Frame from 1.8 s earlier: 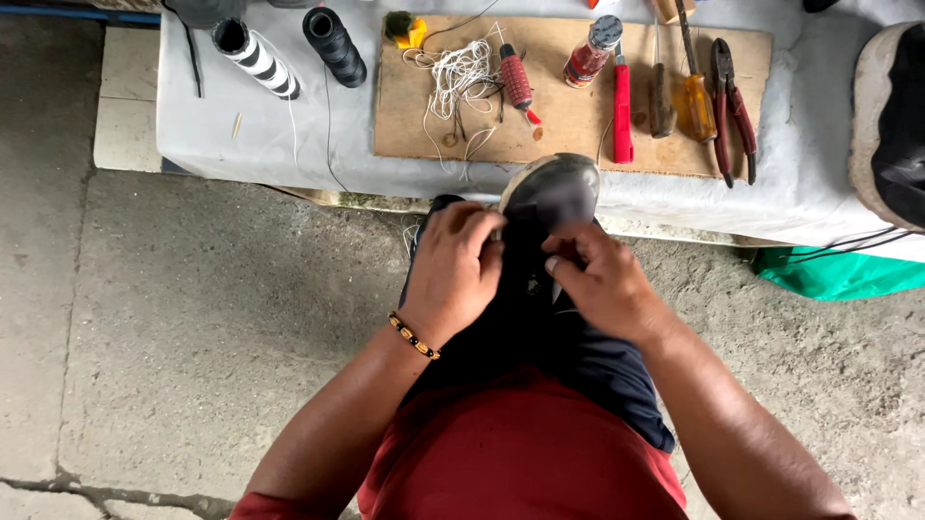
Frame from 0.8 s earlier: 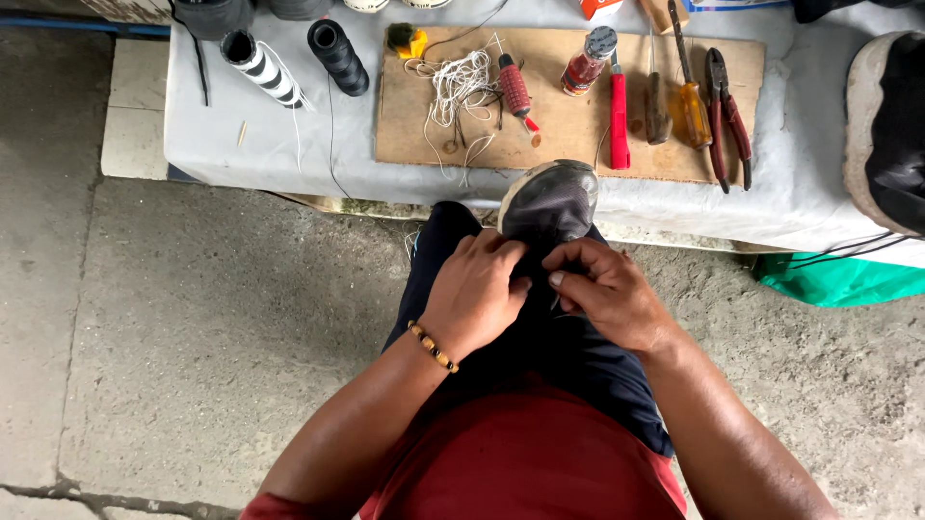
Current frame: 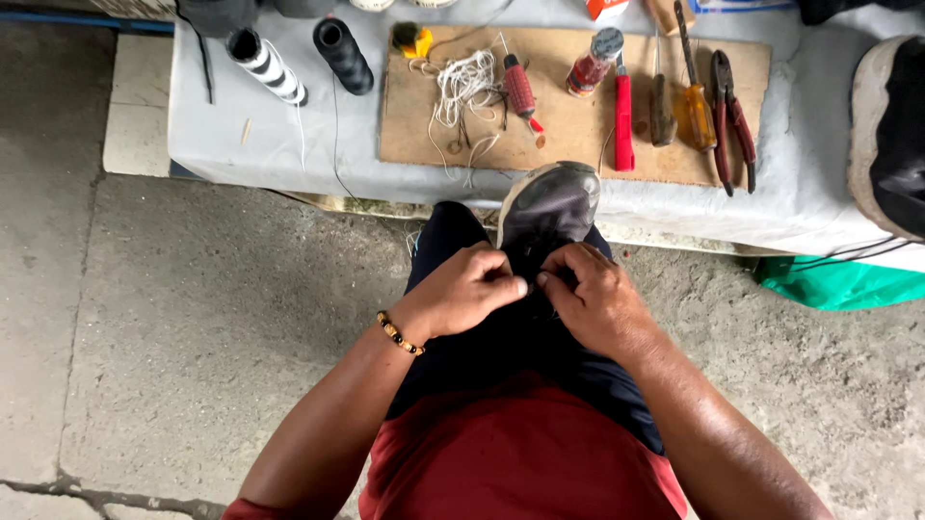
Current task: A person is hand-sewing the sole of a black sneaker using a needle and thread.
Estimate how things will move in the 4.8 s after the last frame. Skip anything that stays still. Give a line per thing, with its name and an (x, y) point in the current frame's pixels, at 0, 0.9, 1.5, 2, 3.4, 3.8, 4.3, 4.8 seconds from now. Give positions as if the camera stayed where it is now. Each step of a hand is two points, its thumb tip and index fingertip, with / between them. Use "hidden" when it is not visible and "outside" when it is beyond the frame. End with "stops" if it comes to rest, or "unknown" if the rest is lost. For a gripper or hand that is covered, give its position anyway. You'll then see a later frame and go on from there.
black shoelace: hidden (465, 182) (471, 190) (472, 189) (552, 157) (487, 183) stops
left hand: (522, 285)/(506, 293) (486, 242)/(488, 217) (535, 260)/(532, 261) (539, 247)/(534, 234) (517, 253)/(526, 243) (526, 279)/(526, 267) (510, 289)/(523, 260) (493, 291)/(505, 264)
right hand: (544, 274)/(546, 267) (564, 270)/(560, 254) (546, 285)/(560, 261) (530, 294)/(548, 274) (579, 212)/(561, 198) (531, 303)/(564, 288) (545, 310)/(559, 284) (559, 318)/(559, 288)

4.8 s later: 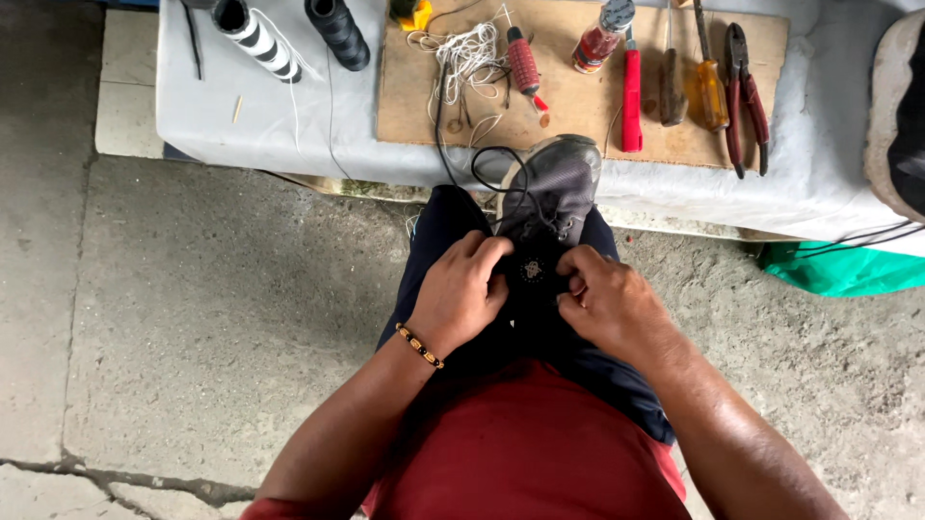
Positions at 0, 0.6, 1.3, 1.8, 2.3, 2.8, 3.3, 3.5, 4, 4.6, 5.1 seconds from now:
black sneaker with white sole: (542, 228) (543, 216) (544, 201) (548, 207) (549, 204) (544, 219) (538, 237) (544, 238) (548, 210) (548, 225) (549, 222)
black shoelace: (491, 165) (491, 165) (480, 176) (484, 170) (461, 166) (531, 200) (497, 143) (517, 101) (507, 134) (507, 134) (508, 145)
left hand: (496, 276)/(508, 248) (509, 273)/(512, 261) (543, 250)/(525, 239) (537, 234)/(524, 225) (540, 204)/(536, 208) (534, 214)/(536, 202) (531, 155)/(540, 153) (534, 214)/(533, 205) (530, 259)/(528, 238) (506, 280)/(525, 248) (521, 254)/(533, 225)
right hand: (562, 303)/(563, 272) (566, 247)/(542, 237) (544, 220)/(543, 208) (564, 222)/(561, 214) (537, 250)/(543, 242) (552, 202)/(553, 233) (539, 227)/(538, 229) (571, 178)/(566, 179) (546, 247)/(574, 236) (566, 244)/(577, 231) (581, 249)/(583, 221)

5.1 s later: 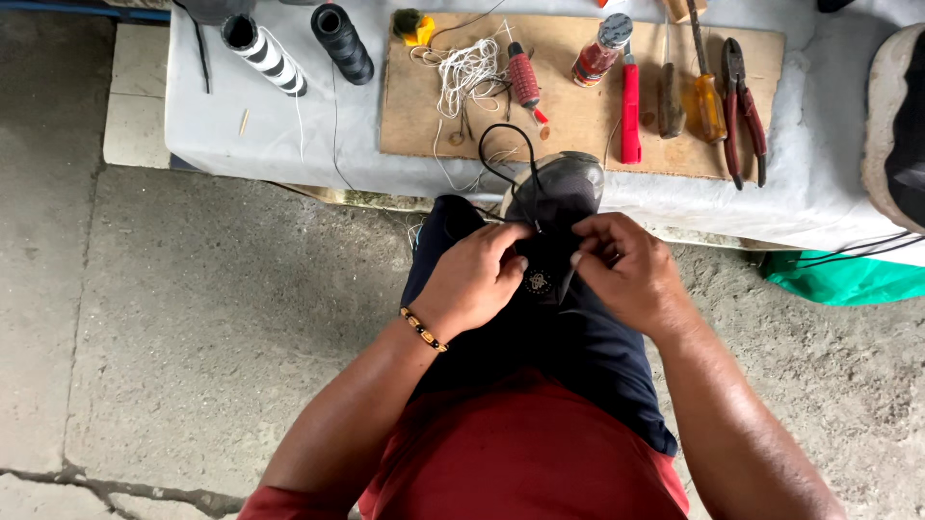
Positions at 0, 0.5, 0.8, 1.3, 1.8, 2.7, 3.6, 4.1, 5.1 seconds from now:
black sneaker with white sole: (549, 231) (553, 223) (556, 222) (552, 235) (552, 228) (540, 223) (545, 232) (539, 225) (585, 242)
black shoelace: (509, 156) (535, 180) (532, 163) (608, 160) (616, 158) (446, 197) (604, 254) stops
left hand: (521, 263)/(534, 234) (554, 245)/(566, 207) (557, 255)/(562, 241) (522, 214)/(526, 174) (546, 266)/(548, 252) (397, 140)/(392, 158) (510, 315)/(519, 276) (506, 278)/(510, 262) (525, 317)/(527, 316)
right hand: (581, 258)/(582, 230) (563, 257)/(561, 244) (634, 226)/(620, 193) (624, 236)/(636, 181) (604, 241)/(602, 228) (542, 276)/(539, 237) (604, 240)/(650, 174) (537, 298)/(534, 236) (551, 287)/(560, 266)

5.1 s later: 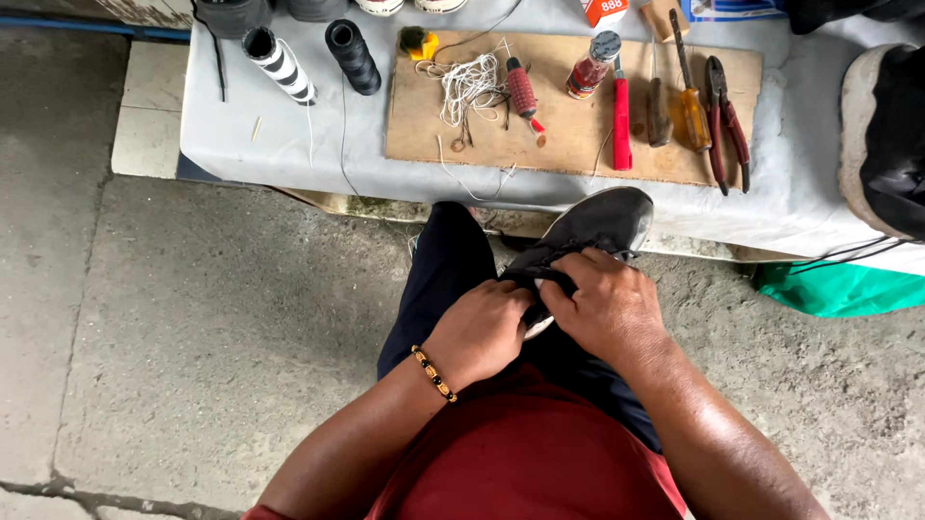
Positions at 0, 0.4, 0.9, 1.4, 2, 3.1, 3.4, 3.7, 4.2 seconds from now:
black sneaker with white sole: (581, 246) (585, 245) (584, 248) (568, 255) (517, 307) (521, 309) (519, 314) (506, 310) (499, 297)
black shoelace: (600, 250) (600, 250) (600, 250) (566, 245) (550, 260) (510, 182) (502, 193) stops
left hand: (524, 319)/(526, 317) (517, 332)/(522, 334) (557, 325)/(543, 314) (539, 310)/(530, 314) (520, 348)/(512, 329) (520, 317)/(526, 317) (531, 319)/(529, 323) (518, 330)/(510, 331) (499, 329)/(463, 343)
right hand: (549, 287)/(557, 268) (539, 281)/(552, 270) (538, 296)/(544, 281) (571, 261)/(567, 241) (593, 267)/(581, 245) (535, 222)/(530, 151) (574, 231)/(567, 197) (537, 276)/(532, 253) (517, 237)/(510, 220)

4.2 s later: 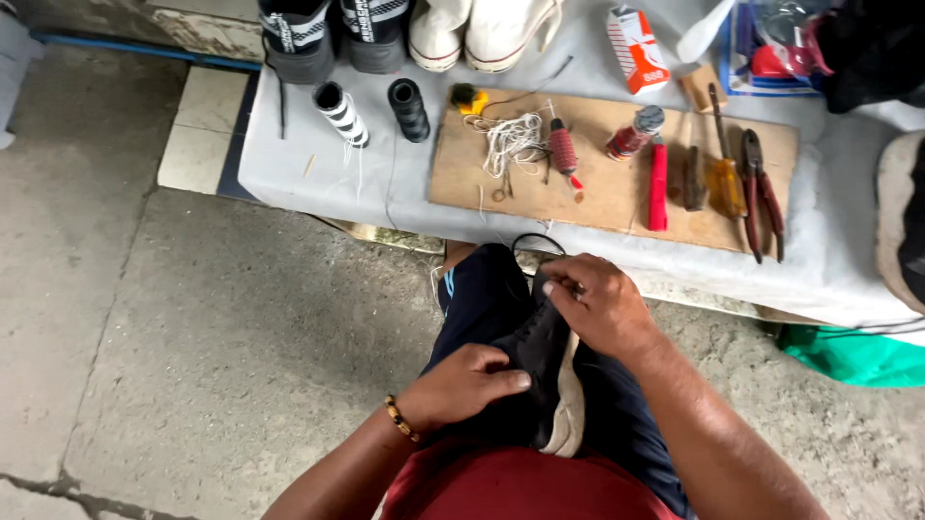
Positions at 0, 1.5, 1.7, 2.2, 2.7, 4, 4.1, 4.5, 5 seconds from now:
black sneaker with white sole: (545, 361) (544, 297) (542, 299) (545, 358) stops
spool of white thread: (341, 114) (351, 106) (329, 99) (306, 132) (207, 128) (254, 138) (287, 150) (129, 127) (282, 106)
strand of white thread: (358, 173) hidden hidden (373, 200) (450, 281) (424, 279) (416, 290) (381, 228) (437, 301)
left hand: (529, 379)/(493, 390) (374, 121)/(314, 82) (347, 103)/(333, 97) (306, 103)/(310, 85) (152, 80)/(182, 84) (218, 78)/(249, 82) (254, 88)/(290, 92) (45, 64)/(93, 71) (297, 100)/(284, 86)
right hand: (551, 288)/(545, 270) (549, 280)/(541, 265) (545, 281)/(538, 266) (370, 227)/(351, 203) (490, 312)/(516, 342) (418, 241)/(413, 189) (374, 225)/(364, 187) (461, 297)/(505, 331) (485, 323)/(508, 357)

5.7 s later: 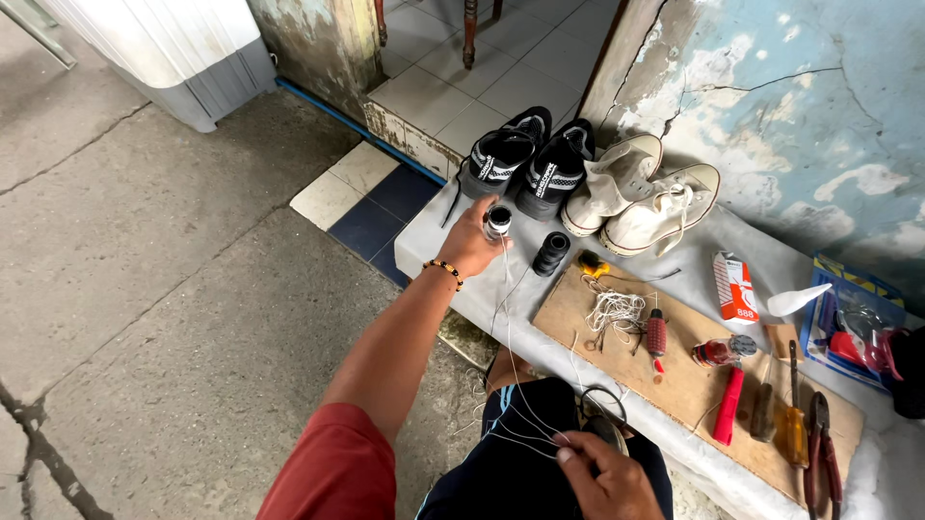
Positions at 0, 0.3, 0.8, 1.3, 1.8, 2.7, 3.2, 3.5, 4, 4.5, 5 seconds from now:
strand of white thread: (520, 397) (534, 420) (578, 415) (641, 428) (654, 440) (642, 439) (624, 434) (643, 422) (637, 428) (651, 455) (634, 468)
left hand: (510, 240)/(498, 196) (522, 286)/(524, 246) (572, 354)/(593, 341) (643, 425)/(666, 390) (651, 447)/(672, 411) (642, 424)/(663, 393) (591, 381)/(611, 354) (596, 388)/(617, 372) (608, 400)/(625, 382) (650, 457)/(671, 428) (625, 467)/(644, 440)
right hand: (564, 453)/(554, 441) (596, 446)/(580, 420) (649, 440)/(622, 415) (649, 438)/(633, 442) (664, 448)/(649, 452) (672, 454)/(657, 453) (684, 462)/(670, 463) (694, 468)/(682, 469) (678, 463)/(666, 463) (661, 459)/(652, 457) (651, 466)/(643, 466)

